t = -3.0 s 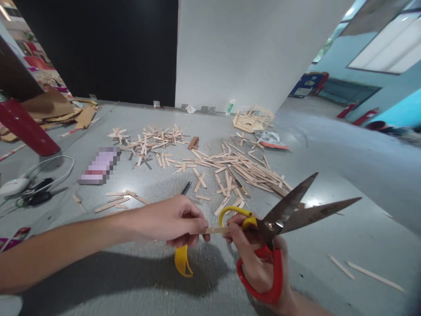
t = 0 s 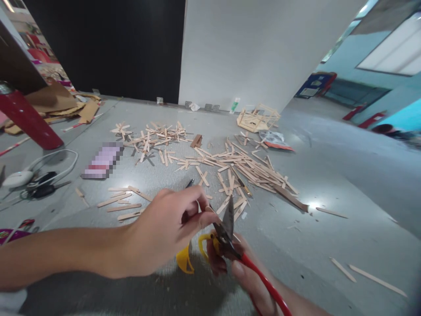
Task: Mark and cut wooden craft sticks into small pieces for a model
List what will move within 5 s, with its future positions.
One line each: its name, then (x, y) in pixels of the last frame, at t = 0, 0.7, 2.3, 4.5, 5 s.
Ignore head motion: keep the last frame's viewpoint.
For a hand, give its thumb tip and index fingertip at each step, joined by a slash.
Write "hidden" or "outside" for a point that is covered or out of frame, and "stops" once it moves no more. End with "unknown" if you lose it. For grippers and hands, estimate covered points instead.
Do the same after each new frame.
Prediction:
scissors with red and yellow handles: (227, 243) (223, 241) (231, 229) hidden hidden
wooden craft stick: (216, 217) (214, 216) (205, 183) (215, 219) (218, 224)
left hand: (215, 212)/(203, 223) (216, 213)/(216, 229) (197, 163)/(187, 179) (191, 210)/(200, 215) (195, 211)/(202, 217)
right hand: (231, 265)/(216, 269) (232, 275)/(209, 261) (224, 237)/(213, 245) unknown

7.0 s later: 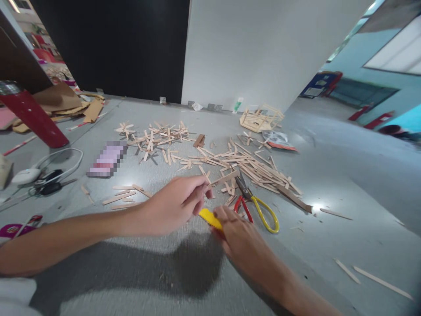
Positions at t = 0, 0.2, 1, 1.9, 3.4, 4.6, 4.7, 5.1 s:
wooden craft stick: (222, 178) (219, 176) (205, 137) (187, 149) (207, 212) (208, 197) stops
yellow utility knife: (212, 219) (221, 204) (240, 208) hidden (266, 205) stops
left hand: (208, 187)/(206, 206) (205, 181)/(203, 199) (192, 145)/(192, 160) (179, 151)/(176, 161) (214, 197)/(206, 203) (204, 195)/(201, 210) (203, 196)/(202, 211) (202, 198)/(200, 211)
right hand: (216, 227)/(209, 220) (228, 212)/(218, 202) (207, 210)/(199, 210) (250, 178)/(245, 177) (210, 208)/(210, 213) (218, 205)/(214, 210) (216, 207)/(215, 218) (216, 209)/(214, 221)

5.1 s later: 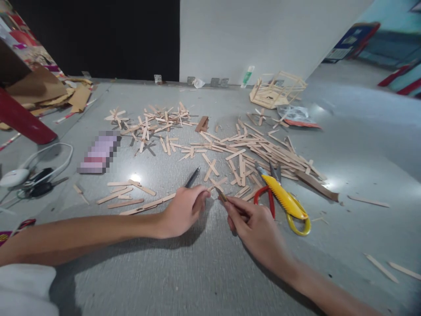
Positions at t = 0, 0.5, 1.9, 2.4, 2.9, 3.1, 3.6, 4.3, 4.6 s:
left hand: (207, 192)/(205, 206) (206, 193)/(202, 204) (208, 189)/(195, 201) (208, 191)/(195, 203) (208, 192)/(198, 204) (206, 191)/(200, 203) (203, 192)/(199, 198) (201, 194)/(200, 197) (193, 199)/(201, 193)
right hand: (223, 203)/(221, 216) (225, 203)/(214, 197) (235, 210)/(221, 194) (234, 212)/(218, 193) (225, 203)/(212, 193) (221, 200)/(209, 194) (217, 199)/(209, 194) (213, 197)/(208, 192) (216, 197)/(209, 190)

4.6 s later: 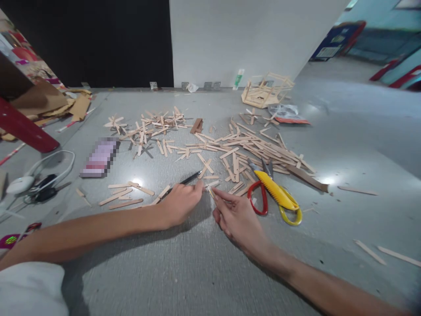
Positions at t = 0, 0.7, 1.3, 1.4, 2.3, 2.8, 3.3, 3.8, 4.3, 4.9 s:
wooden craft stick: (211, 185) (207, 186) (206, 186) (206, 186) (198, 181) (204, 178) (196, 191) (204, 194) (204, 192) (201, 188)
slim metal craft knife: (214, 195) (213, 193) (211, 192) (211, 191) (217, 186) (223, 185) (225, 188) (211, 199) (210, 195) (213, 193)
left hand: (190, 197)/(198, 191) (196, 186)/(195, 192) (197, 187)/(197, 194) (197, 187)/(197, 195) (196, 173)/(188, 177) (211, 173)/(200, 185) (204, 171)/(204, 187) (196, 194)/(195, 202) (196, 190)/(193, 199) (192, 189)/(193, 197)
right hand: (211, 194)/(206, 189) (210, 195)/(202, 197) (207, 193)/(201, 202) (207, 193)/(200, 200) (215, 191)/(207, 188) (222, 191)/(213, 185) (226, 196)/(215, 187) (211, 201)/(200, 205) (210, 201)/(200, 203) (219, 204)/(211, 192)

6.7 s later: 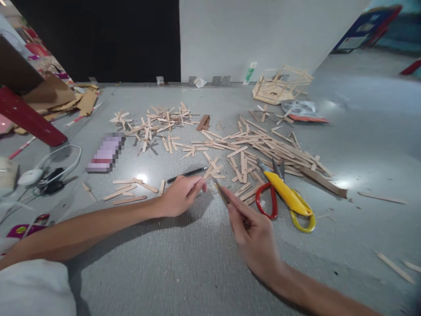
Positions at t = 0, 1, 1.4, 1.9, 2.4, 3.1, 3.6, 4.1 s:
slim metal craft knife: (222, 194) (222, 193) (220, 192) (217, 191) (218, 193) (223, 195) (235, 200) (230, 198)
right hand: (228, 206)/(219, 188) (228, 207)/(220, 187) (227, 208)/(219, 190) (222, 201)/(213, 186) (222, 200)/(213, 187) (229, 208)/(220, 192) (242, 209)/(231, 195) (236, 207)/(225, 195)

